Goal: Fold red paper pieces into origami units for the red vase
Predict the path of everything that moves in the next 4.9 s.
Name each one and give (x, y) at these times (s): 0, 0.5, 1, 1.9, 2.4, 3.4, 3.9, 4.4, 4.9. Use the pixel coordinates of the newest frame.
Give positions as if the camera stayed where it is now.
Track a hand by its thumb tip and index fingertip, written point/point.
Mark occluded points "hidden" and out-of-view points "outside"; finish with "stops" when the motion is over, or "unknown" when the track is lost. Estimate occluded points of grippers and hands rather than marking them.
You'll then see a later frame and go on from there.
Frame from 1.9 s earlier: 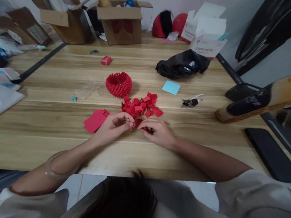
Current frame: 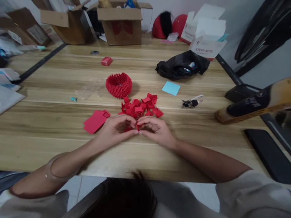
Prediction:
small folded red paper piece: (137, 127) (137, 127) (137, 126) (132, 130) (134, 130) (137, 131) stops
left hand: (138, 132)/(137, 126) (138, 130)/(137, 126) (136, 127)/(137, 125) (136, 127)/(137, 127) (137, 128)/(137, 129) (136, 131)/(137, 131) (136, 131)/(138, 123) (136, 131)/(138, 119) (138, 130)/(139, 126)
right hand: (140, 133)/(137, 127) (139, 134)/(138, 129) (141, 129)/(140, 122) (142, 133)/(136, 136) (145, 134)/(134, 136) (139, 131)/(136, 133) stops

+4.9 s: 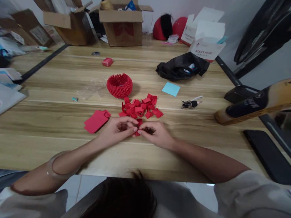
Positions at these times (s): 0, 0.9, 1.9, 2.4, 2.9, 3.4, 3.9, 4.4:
small folded red paper piece: (137, 133) (136, 133) (137, 134) (137, 134) (134, 138) stops
left hand: (138, 130)/(139, 126) (137, 130)/(138, 132) (136, 130)/(138, 131) (136, 131)/(137, 132) (137, 132)/(137, 135) stops

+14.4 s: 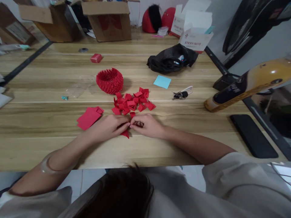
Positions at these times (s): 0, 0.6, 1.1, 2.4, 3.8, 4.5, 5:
small folded red paper piece: (126, 133) (126, 133) (126, 133) (127, 134) (128, 126) (129, 124) (129, 127)

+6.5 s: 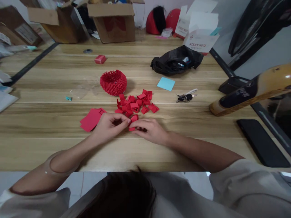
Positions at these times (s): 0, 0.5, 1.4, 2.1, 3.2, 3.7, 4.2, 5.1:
left hand: (131, 122)/(130, 125) (130, 119)/(128, 124) (134, 125)/(131, 130) (134, 126)/(131, 131) (135, 126)/(132, 129) (131, 123)/(133, 125) (134, 124)/(134, 124) (132, 126)/(133, 128)
right hand: (133, 132)/(130, 131) (132, 133)/(131, 125) (134, 122)/(136, 123) (135, 123)/(137, 124) (133, 124)/(141, 128) (136, 122)/(135, 120) (135, 120)/(135, 124) (135, 124)/(135, 127)

